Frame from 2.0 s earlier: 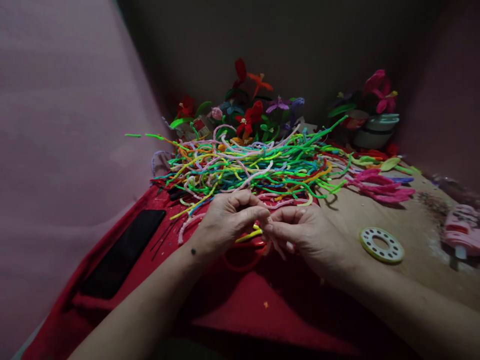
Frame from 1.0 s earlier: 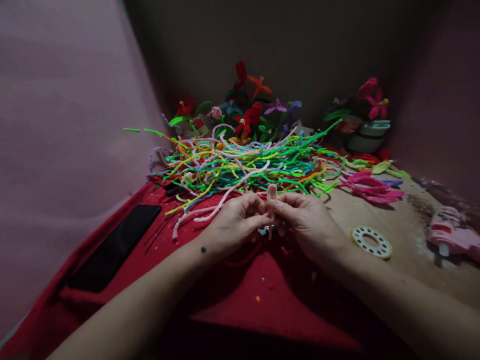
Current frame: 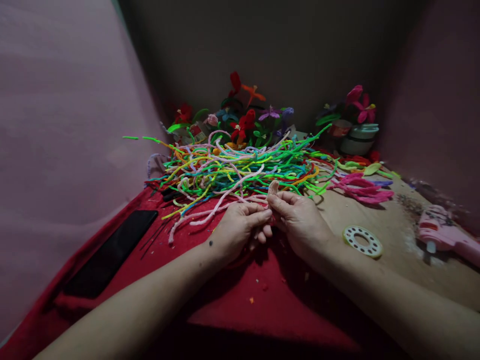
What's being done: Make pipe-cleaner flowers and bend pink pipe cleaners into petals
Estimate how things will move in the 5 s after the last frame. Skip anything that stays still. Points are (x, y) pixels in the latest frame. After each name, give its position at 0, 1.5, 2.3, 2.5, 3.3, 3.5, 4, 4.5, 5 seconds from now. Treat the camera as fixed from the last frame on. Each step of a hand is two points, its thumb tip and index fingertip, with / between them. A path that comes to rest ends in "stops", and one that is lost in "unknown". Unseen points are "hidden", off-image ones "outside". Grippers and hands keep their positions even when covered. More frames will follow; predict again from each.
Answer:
peach-pink pipe cleaner: (272, 196) (285, 215) (280, 216) (287, 195) (287, 196) (288, 195) (283, 200) (282, 196) (289, 201)
left hand: (276, 213)/(273, 227) (280, 201)/(279, 203) (277, 191)/(273, 205) (277, 189)/(272, 200) (293, 206)/(281, 216) (296, 215)/(286, 216) (292, 207)/(287, 195) (285, 203)/(285, 200) (279, 199)/(285, 201)
right hand: (266, 194)/(272, 207) (272, 209)/(280, 218) (275, 217)/(289, 225) (281, 199)/(291, 210) (286, 197)/(292, 202) (287, 194)/(293, 201) (289, 196)/(290, 200) (284, 196)/(288, 208) (288, 198)/(294, 208)

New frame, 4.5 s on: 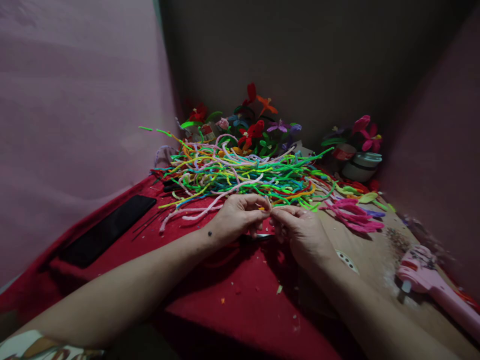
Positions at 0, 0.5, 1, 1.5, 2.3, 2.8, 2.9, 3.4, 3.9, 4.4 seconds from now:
peach-pink pipe cleaner: (269, 209) (273, 215) (277, 214) (270, 211) (278, 208) (273, 212) (275, 212) (283, 204) (333, 217) (348, 224)
left hand: (272, 216)/(273, 213) (267, 211)/(273, 214) (271, 221)/(265, 229) (263, 206)/(264, 204) (271, 217)/(270, 228) (271, 224)/(263, 233) (270, 221)/(260, 231) (267, 220)/(267, 226) (316, 221)/(307, 225) (305, 193)/(299, 196)
right hand: (272, 209)/(274, 222) (275, 212)/(279, 222) (273, 217)/(278, 229) (274, 212)/(277, 218) (274, 214)/(273, 222) (282, 201)/(277, 216) (283, 200)/(278, 213) (276, 202)/(277, 214) (240, 270)/(246, 272) (243, 275)/(252, 281)

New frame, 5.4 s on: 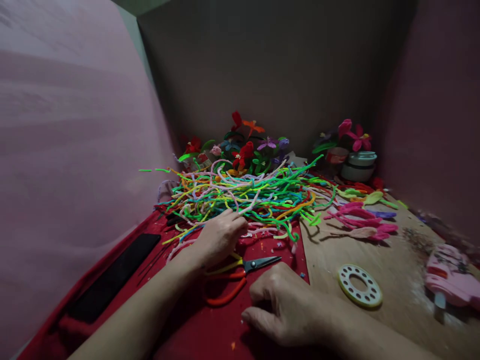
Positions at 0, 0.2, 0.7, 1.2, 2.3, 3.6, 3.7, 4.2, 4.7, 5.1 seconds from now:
peach-pink pipe cleaner: (270, 229) (270, 229) (270, 229) (270, 229) (270, 229) (304, 229) (312, 228) (304, 223) (267, 227) (283, 223)
left hand: (243, 231)/(243, 236) (241, 227)/(240, 230) (235, 207)/(235, 209) (231, 187)/(230, 188) (238, 183)/(239, 184) (305, 218)/(300, 221) (309, 225)/(304, 227) (303, 219)/(300, 223) (252, 225)/(251, 228) (276, 233)/(273, 236)
right hand: (249, 318)/(272, 319) (251, 314)/(273, 318) (250, 309)/(271, 315) (249, 309)/(262, 312) (251, 308)/(268, 316) (258, 311)/(252, 311) (258, 312)/(253, 312) (257, 310)/(260, 313) (287, 214)/(279, 211) (287, 215)/(281, 220)

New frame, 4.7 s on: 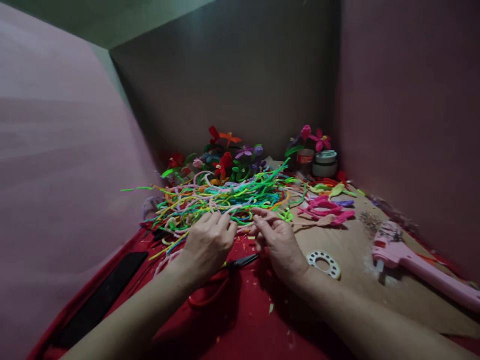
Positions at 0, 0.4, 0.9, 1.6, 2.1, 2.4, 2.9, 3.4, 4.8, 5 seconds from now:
peach-pink pipe cleaner: (245, 229) (258, 223) (241, 217) (229, 217) (230, 218) (231, 214) (226, 217) (226, 221) (236, 222) (236, 226)
left hand: (228, 229)/(228, 232) (247, 232)/(247, 236) (240, 221)/(248, 222) (236, 227)/(244, 231) (236, 231)/(245, 231) (239, 233)/(246, 234) (239, 232)/(242, 236) (236, 231)/(238, 235) (238, 240)/(246, 242) (237, 241)/(243, 248)
right hand: (254, 215)/(250, 213) (254, 215)/(252, 221) (237, 238)/(239, 254) (242, 236)/(236, 249) (240, 237)/(237, 252) (237, 238)/(236, 253) (236, 238)/(237, 248) (234, 244)/(237, 251) (240, 246)/(244, 253) (240, 249)/(242, 254)

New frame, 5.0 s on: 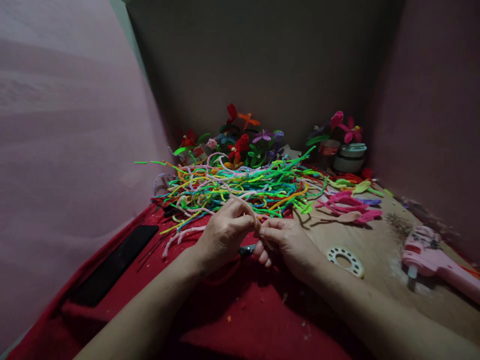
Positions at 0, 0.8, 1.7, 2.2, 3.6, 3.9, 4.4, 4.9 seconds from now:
peach-pink pipe cleaner: (250, 211) (249, 229) (253, 223) (253, 237) (259, 255) (258, 253) (264, 233) (262, 235)
left hand: (257, 225)/(262, 233) (254, 226)/(253, 228) (254, 221)/(247, 230) (253, 230)/(247, 239) (259, 229)/(254, 235) (261, 227)/(256, 233) (269, 235)/(259, 246) (265, 237)/(258, 245)
right hand: (259, 234)/(260, 239) (257, 230)/(259, 245) (253, 229)/(254, 244) (259, 231)/(251, 218) (252, 245)/(255, 252) (253, 242)/(253, 246) (261, 222)/(260, 221) (260, 223)/(261, 227)

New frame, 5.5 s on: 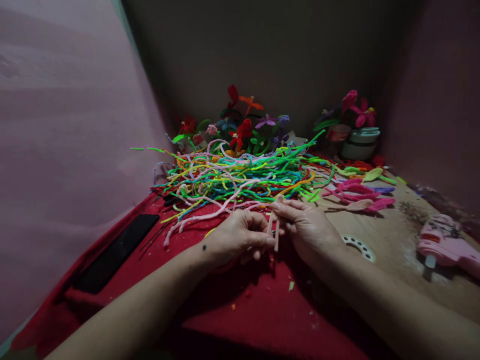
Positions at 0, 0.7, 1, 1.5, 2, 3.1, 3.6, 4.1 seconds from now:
peach-pink pipe cleaner: (275, 218) (275, 216) (272, 217) (271, 219) (269, 221) (272, 215) (271, 217) (266, 211)
left hand: (279, 240)/(270, 242) (267, 216)/(262, 218) (271, 218)/(267, 218) (268, 225)/(270, 229) (273, 220)/(268, 227) (268, 224)/(273, 223) (270, 216)/(274, 227) (266, 211)/(264, 219)
right hand: (270, 204)/(276, 209) (274, 201)/(276, 206) (271, 205)/(271, 207) (268, 212)/(270, 214) (267, 210)/(268, 212) (270, 204)/(273, 208) (267, 207)/(268, 210) (265, 209)/(264, 211)

